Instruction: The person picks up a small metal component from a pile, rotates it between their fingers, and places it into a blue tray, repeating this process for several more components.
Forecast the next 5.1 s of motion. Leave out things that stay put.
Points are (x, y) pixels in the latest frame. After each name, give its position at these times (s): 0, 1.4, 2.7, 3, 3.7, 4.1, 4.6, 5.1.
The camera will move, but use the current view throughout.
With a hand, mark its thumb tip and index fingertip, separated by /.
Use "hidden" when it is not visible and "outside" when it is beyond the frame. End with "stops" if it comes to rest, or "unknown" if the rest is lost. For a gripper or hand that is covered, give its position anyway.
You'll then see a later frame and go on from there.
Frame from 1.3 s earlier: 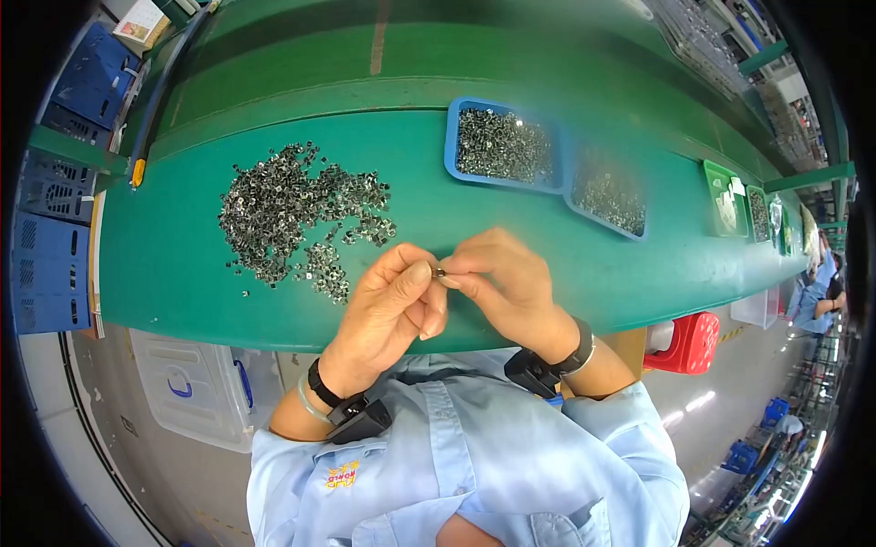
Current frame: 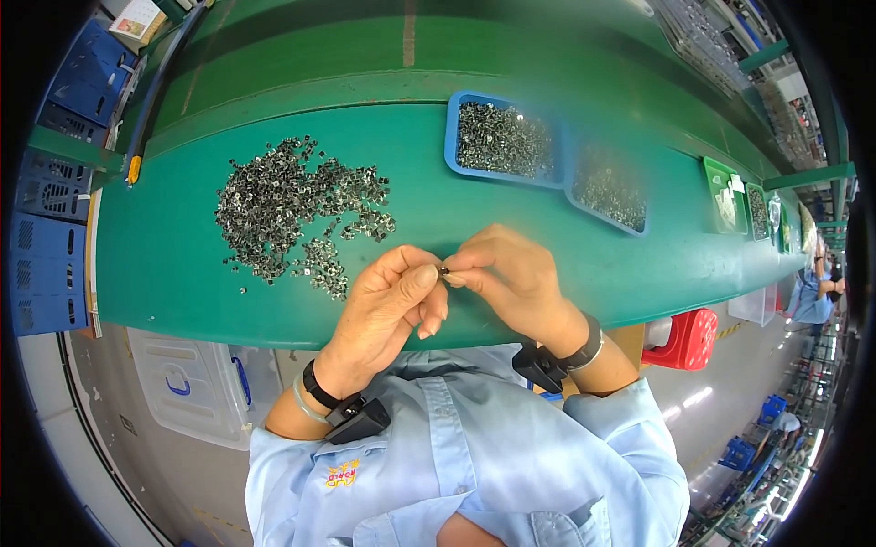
small dark metal component: (443, 271) (447, 268) (438, 253) stops
left hand: (424, 266)/(435, 275) (430, 258)/(440, 265) (422, 252)/(437, 250) (422, 249)/(436, 244) (422, 248)/(439, 243) (423, 251)/(444, 244) stops
right hand: (453, 278)/(455, 265) (451, 274)/(457, 265) (442, 264)/(443, 255) (443, 259)/(445, 248) stops

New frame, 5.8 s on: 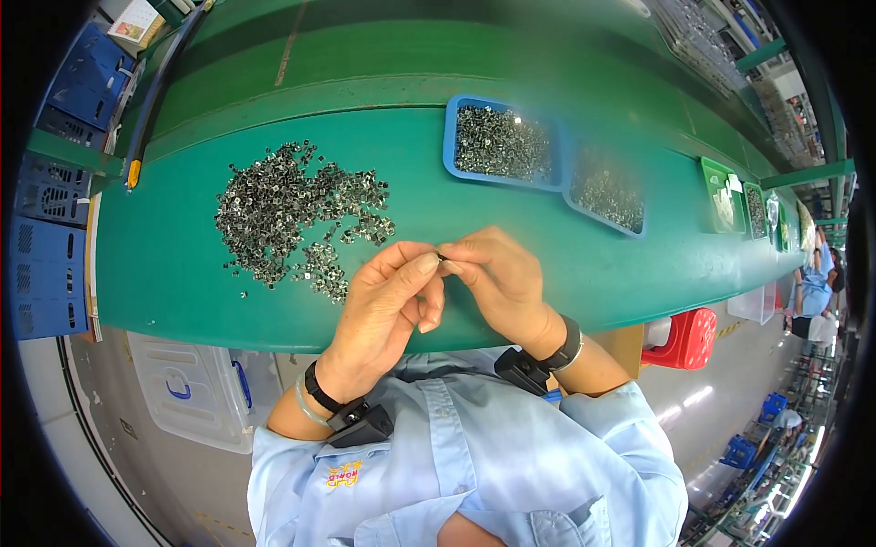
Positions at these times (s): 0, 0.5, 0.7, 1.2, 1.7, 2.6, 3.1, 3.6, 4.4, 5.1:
left hand: (427, 257)/(442, 262) (426, 256)/(441, 259) (428, 253)/(444, 256) (427, 254)/(444, 263) (422, 251)/(437, 259) (420, 251)/(435, 255) (414, 246)/(438, 246) (358, 256)/(371, 226) (389, 235)/(410, 240) (376, 242)/(399, 240)

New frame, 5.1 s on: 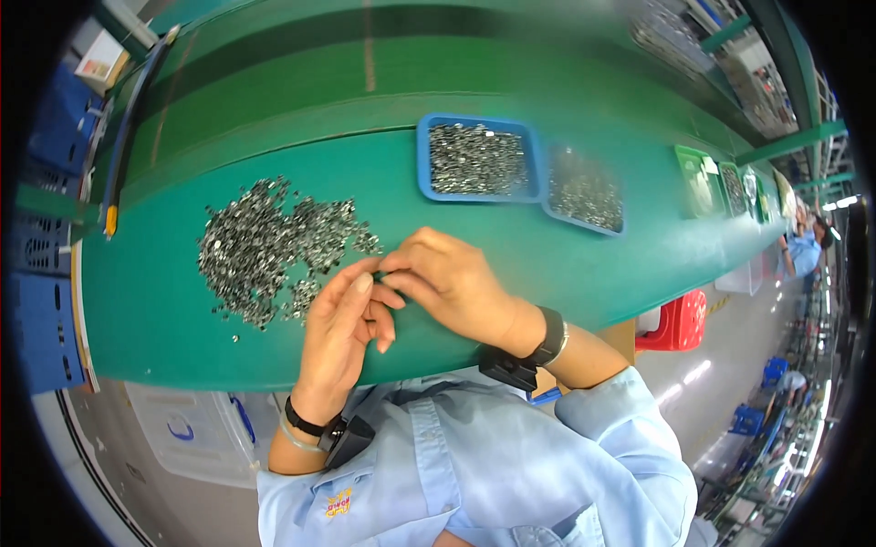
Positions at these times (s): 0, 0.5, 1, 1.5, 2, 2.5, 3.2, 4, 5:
small dark metal component: (378, 275) (466, 130) hidden hidden hidden hidden hidden hidden hidden
small dark metal component: hidden hidden hidden hidden hidden hidden (427, 281) hidden (397, 292)
left hand: (362, 276)/(385, 271) (375, 256)/(392, 261) (384, 256)/(399, 262) (386, 261)/(400, 268) (379, 255)/(392, 259) (355, 230)/(399, 215) (394, 289)/(429, 273) (361, 221)/(412, 207) (384, 293)/(403, 296)
right hand: (396, 281)/(392, 263) (481, 141)/(477, 124) (520, 153)/(513, 134) (504, 153)/(489, 142) (536, 159)/(515, 152) (506, 213)/(485, 190) (428, 302)/(426, 284) (449, 259)/(441, 244) (412, 304)/(407, 287)

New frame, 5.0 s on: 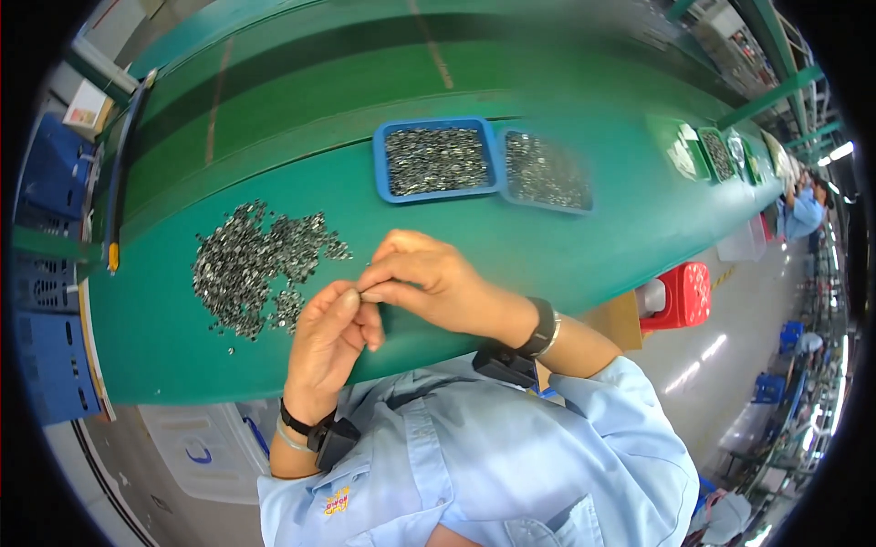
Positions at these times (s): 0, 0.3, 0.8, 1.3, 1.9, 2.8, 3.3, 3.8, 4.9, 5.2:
small dark metal component: (359, 291) (356, 290) (370, 287) (369, 291) (371, 286) (377, 294) (376, 293) (378, 297) (383, 290) (399, 273)
right hand: (373, 301)/(365, 285) (368, 296)/(358, 281) (382, 292)/(376, 276) (381, 299)/(378, 283) (383, 287)/(381, 276) (382, 298)/(382, 288) (383, 296)/(380, 285) (384, 299)/(381, 288) (389, 296)/(386, 288) (407, 253)/(405, 248)

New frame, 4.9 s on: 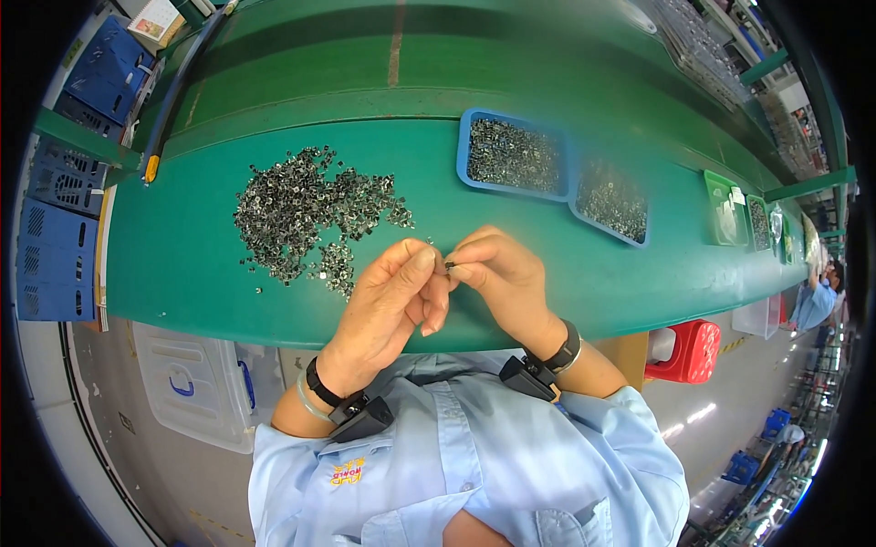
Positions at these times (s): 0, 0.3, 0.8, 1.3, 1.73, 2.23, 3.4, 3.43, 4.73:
small dark metal component: (449, 265) (466, 254) hidden hidden hidden hidden hidden hidden hidden
small dark metal component: (430, 239) (430, 239) (430, 239) (421, 263) (436, 263) (438, 266) (440, 268) (439, 268) (443, 281)
left hand: (421, 248)/(434, 271) (413, 254)/(429, 271) (396, 283)/(407, 293) (405, 264)/(423, 265) (421, 270)/(435, 266) (420, 265)/(438, 262) (427, 265)/(434, 271) (427, 265)/(434, 271) (423, 274)/(433, 277)
right hand: (452, 272)/(452, 264) (479, 236)/(479, 231) (449, 233)/(446, 220) (432, 272)/(425, 256) (446, 273)/(439, 252) (448, 272)/(446, 259) (446, 276)/(450, 264) (445, 276)/(449, 264) (445, 285)/(451, 272)

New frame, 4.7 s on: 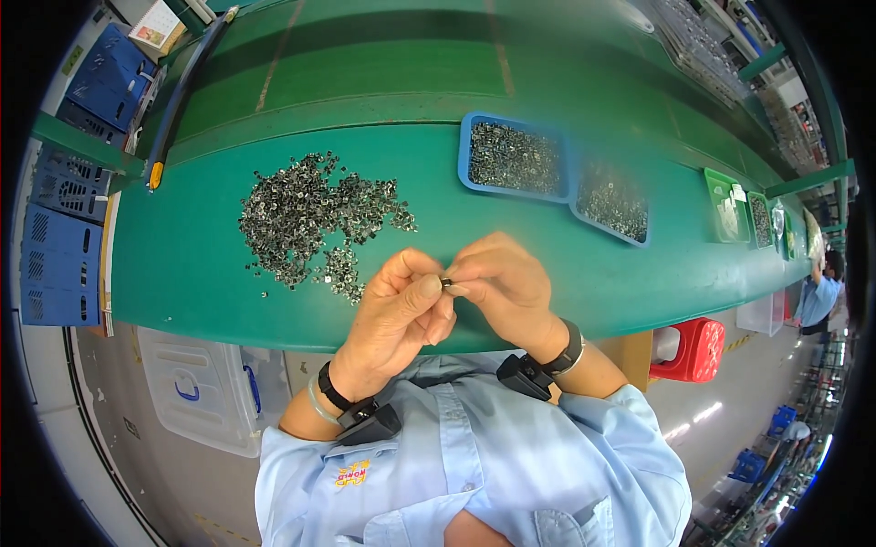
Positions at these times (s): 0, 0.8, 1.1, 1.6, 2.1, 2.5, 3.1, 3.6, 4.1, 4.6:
small dark metal component: (446, 283) (451, 278) (452, 276) (477, 263) hidden hidden hidden hidden hidden hidden
small dark metal component: hidden hidden hidden hidden (415, 230) (415, 256) (435, 259) (434, 261) (434, 268) (430, 277)
left hand: (427, 277)/(436, 279) (425, 260)/(436, 280) (433, 262)/(441, 279) (429, 272)/(443, 281) (395, 273)/(407, 276) (398, 256)/(411, 260) (422, 259)/(434, 256) (416, 258)/(432, 256) (419, 260)/(424, 266) unknown
right hand: (449, 287)/(454, 274) (454, 282)/(456, 274) (455, 282)/(458, 273) (486, 246)/(487, 239) (434, 227)/(435, 214) (427, 260)/(423, 245) (449, 269)/(446, 251) (445, 266)/(443, 251) (442, 276)/(441, 260) (443, 285)/(439, 272)

